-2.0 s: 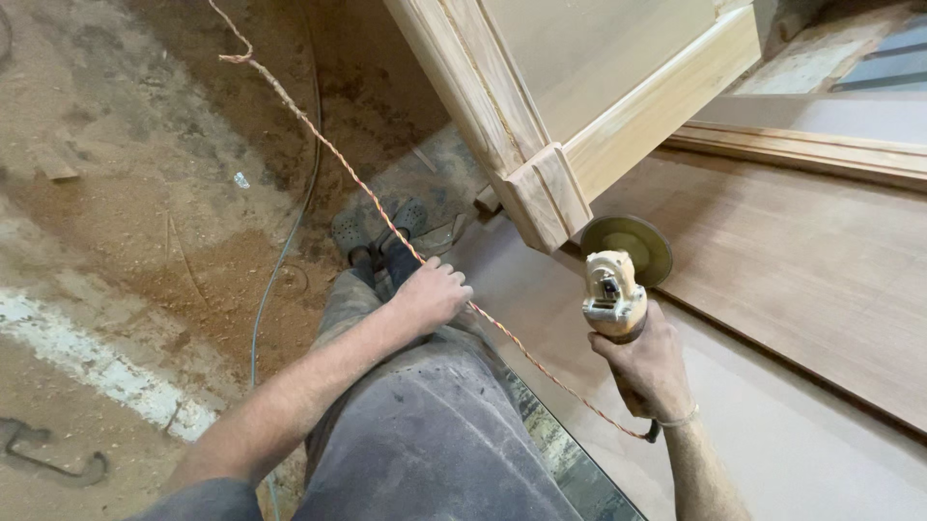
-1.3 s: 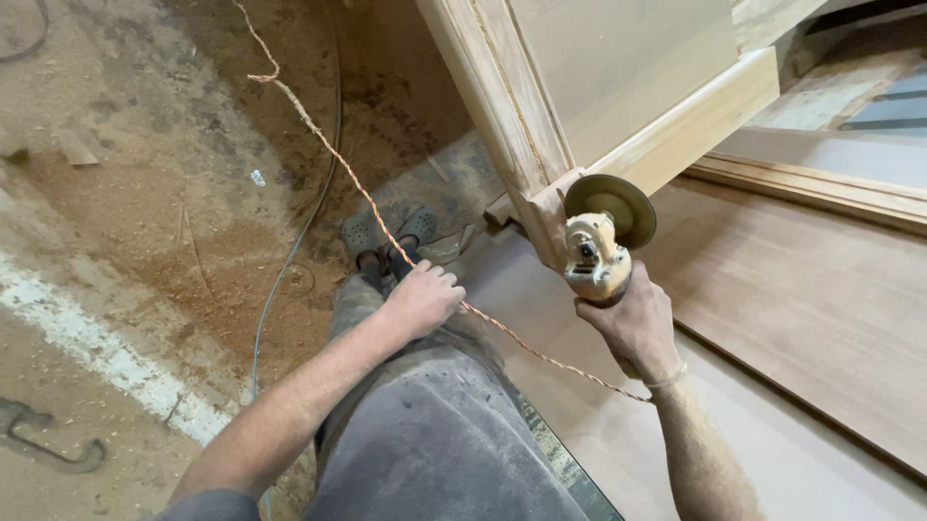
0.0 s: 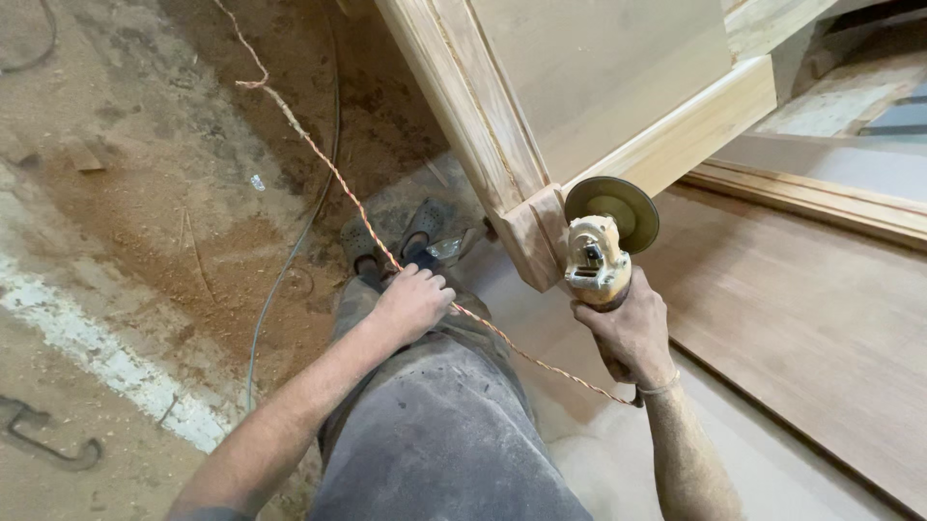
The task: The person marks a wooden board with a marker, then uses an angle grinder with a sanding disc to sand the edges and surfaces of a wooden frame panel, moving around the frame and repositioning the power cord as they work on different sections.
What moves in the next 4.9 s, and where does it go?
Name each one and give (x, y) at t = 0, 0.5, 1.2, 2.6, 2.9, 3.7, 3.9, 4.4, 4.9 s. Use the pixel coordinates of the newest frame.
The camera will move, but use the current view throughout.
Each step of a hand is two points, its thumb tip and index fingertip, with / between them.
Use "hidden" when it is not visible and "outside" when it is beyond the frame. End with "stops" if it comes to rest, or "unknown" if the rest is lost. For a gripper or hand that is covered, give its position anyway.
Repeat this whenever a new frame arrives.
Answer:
orange angle grinder with sanding disc: (601, 275) (593, 249) (634, 347) (528, 404) (489, 362) (511, 319) (513, 325) (576, 409) (495, 391)
twisted red and yellow power cord: (368, 227) (360, 221) (385, 218) hidden hidden (443, 244) (444, 253) (441, 256) (398, 263)
left hand: (451, 311)/(439, 306) (440, 305)/(430, 304) (452, 313)/(443, 306) (487, 506)/(490, 498) (447, 478)/(454, 477) (523, 442)/(499, 456) (519, 462)/(491, 475) (614, 500)/outside (472, 502)/(452, 512)
right hand: (575, 305)/(612, 266) (570, 283)/(609, 249) (606, 371)/(634, 346) (515, 398)/(499, 385) (479, 363)/(469, 359) (508, 306)/(489, 327) (521, 302)/(499, 311) (577, 375)/(544, 404) (479, 379)/(465, 390)

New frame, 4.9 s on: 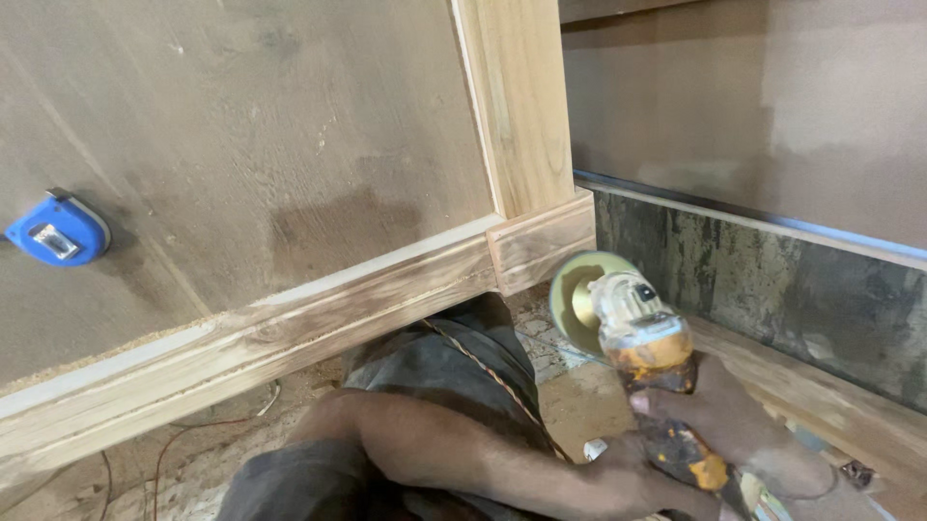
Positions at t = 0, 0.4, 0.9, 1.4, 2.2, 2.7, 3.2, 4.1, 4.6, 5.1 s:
orange angle grinder with sanding disc: (652, 362) (584, 379) (595, 373) (683, 340) (607, 341) (617, 327) (744, 283) (630, 332) (641, 324) (699, 312)
twisted red and yellow power cord: (500, 382) (489, 383) (494, 375) (461, 332) (490, 370) (520, 393) (510, 334) (495, 385) (492, 372) (499, 336)
left hand: (716, 513)/(712, 478) outside/(656, 489) (665, 510)/(669, 475) (717, 461)/(707, 436) (693, 485)/(697, 438) (730, 473)/(742, 429) (874, 368)/(881, 370) (746, 468)/(745, 416) (744, 462)/(745, 415) (754, 423)/(747, 406)
right hand: (633, 399)/(633, 370) (571, 432)/(559, 369) (587, 417)/(573, 367) (669, 355)/(665, 337) (595, 391)/(578, 335) (594, 364)/(591, 339) (714, 270)/(702, 271) (623, 374)/(644, 363) (629, 362)/(612, 334) (687, 322)/(674, 313)

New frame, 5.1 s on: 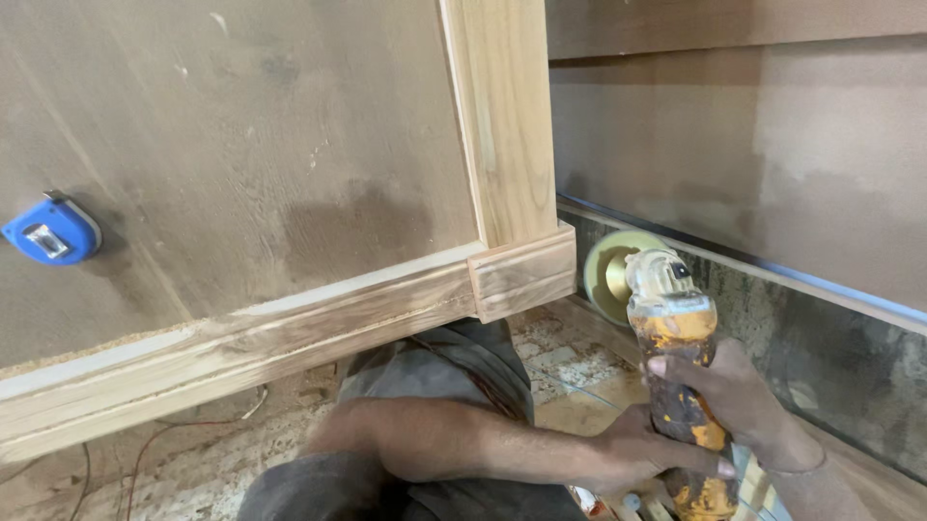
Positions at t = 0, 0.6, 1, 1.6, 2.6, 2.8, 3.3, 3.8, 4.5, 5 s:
orange angle grinder with sanding disc: (675, 355) (565, 380) (654, 347) (743, 196) (667, 218) (666, 225) (658, 233) (670, 231) (684, 236) (724, 196)
twisted red and yellow power cord: (478, 362) (457, 387) (478, 393) (549, 287) (493, 330) (497, 334) (500, 328) (502, 327) (499, 331) (451, 322)
left hand: (720, 473)/(716, 454) (608, 507)/(605, 465) (646, 472)/(637, 402) (687, 337)/(661, 271) (586, 306)/(585, 305) (584, 305)/(582, 307) (583, 302)/(582, 305) (584, 303)/(583, 306) (581, 302)/(578, 306) (569, 312)/(563, 306)
right hand: (661, 364)/(651, 354) (547, 421)/(541, 384) (625, 373)/(628, 328) (704, 257)/(698, 194) (673, 255)/(657, 207) (671, 260)/(648, 218) (665, 264)/(639, 224) (677, 263)/(660, 218) (682, 268)/(665, 232) (709, 233)/(681, 180)

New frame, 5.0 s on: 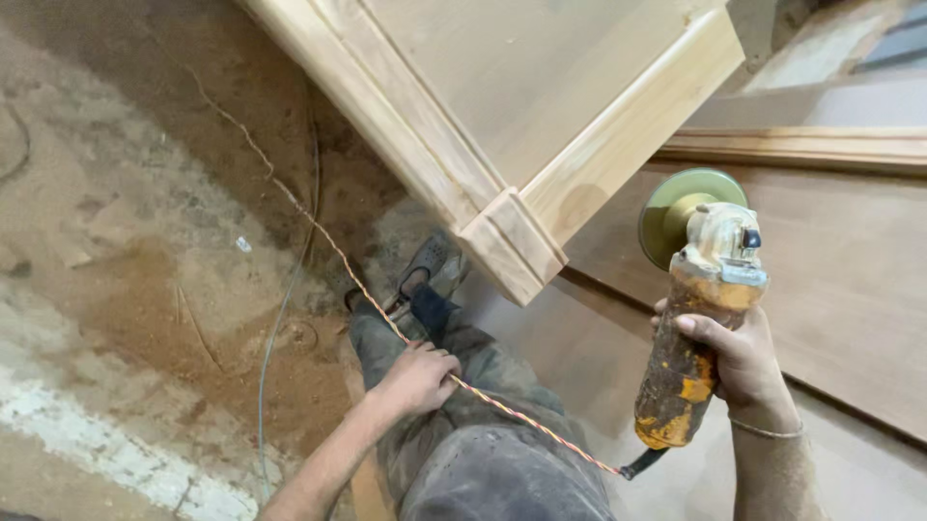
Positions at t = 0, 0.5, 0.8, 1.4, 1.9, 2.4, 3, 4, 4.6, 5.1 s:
orange angle grinder with sanding disc: (705, 304) (699, 382) (597, 440) (541, 405) (539, 397) (576, 391) (556, 428) (540, 448) (522, 432) (685, 364)
twisted red and yellow power cord: (362, 289) (490, 331) (437, 278) hidden hidden hidden hidden hidden (364, 231) (397, 331)
left hand: (453, 382)/(452, 375) (665, 479)/(605, 444) (616, 513)/outside outside (588, 513)/outside (635, 491)/outside outside outside outside (411, 504)/(440, 486)
right hand: (682, 320)/(679, 284) (696, 381)/(678, 357) (598, 429)/(573, 421) (542, 385)/(501, 399) (539, 374)/(510, 406) (569, 360)/(533, 395) (555, 400)/(518, 419) (534, 440)/(526, 438) (513, 431)/(494, 422) (660, 370)/(662, 347)

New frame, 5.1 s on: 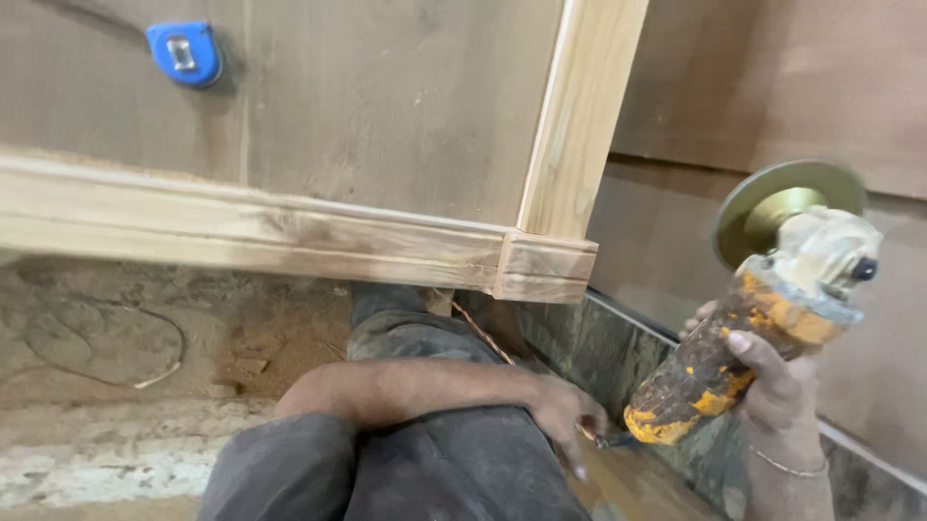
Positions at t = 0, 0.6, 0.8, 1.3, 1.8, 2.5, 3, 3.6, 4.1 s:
orange angle grinder with sanding disc: (760, 311) (669, 290) (663, 288) (650, 281) (608, 272) (659, 244) (656, 255) (661, 252) (633, 238)
twisted red and yellow power cord: (492, 344) (427, 349) (430, 343) (429, 346) (414, 360) (397, 367) (426, 352) (430, 341) (420, 342)
left hand: (580, 479)/(594, 436) (536, 367)/(523, 364) (540, 365)/(527, 360) (540, 359)/(525, 359) (513, 367)/(501, 367) (506, 374)/(493, 373) (535, 364)/(521, 365) (545, 356)/(529, 356) (536, 356)/(520, 357)
right hand: (735, 337)/(732, 291) (663, 333)/(660, 277) (658, 332)/(656, 277) (650, 324)/(640, 270) (610, 315)/(592, 265) (651, 288)/(644, 256) (652, 294)/(643, 249) (658, 293)/(646, 245) (635, 283)/(617, 232)

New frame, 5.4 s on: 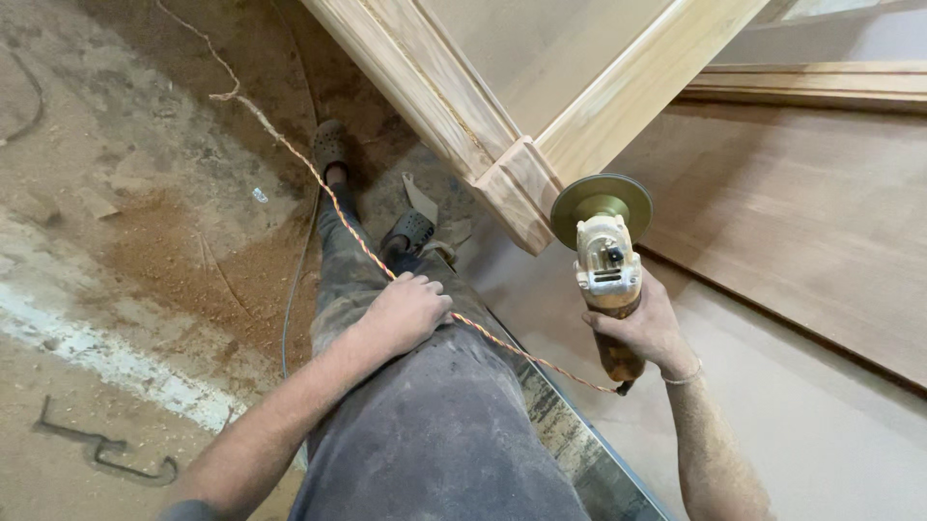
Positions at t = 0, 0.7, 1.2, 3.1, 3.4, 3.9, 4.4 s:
orange angle grinder with sanding disc: (608, 279) (590, 234) (594, 188) hidden outside hidden hidden
twisted red and yellow power cord: (358, 239) (338, 237) (300, 219) outside outside hidden hidden
left hand: (450, 324)/(435, 317) (439, 313)/(423, 308) (404, 293)/(389, 289) outside outside unknown
right hand: (587, 317)/(598, 271) (572, 276)/(578, 229) (570, 232)/(576, 194) unknown

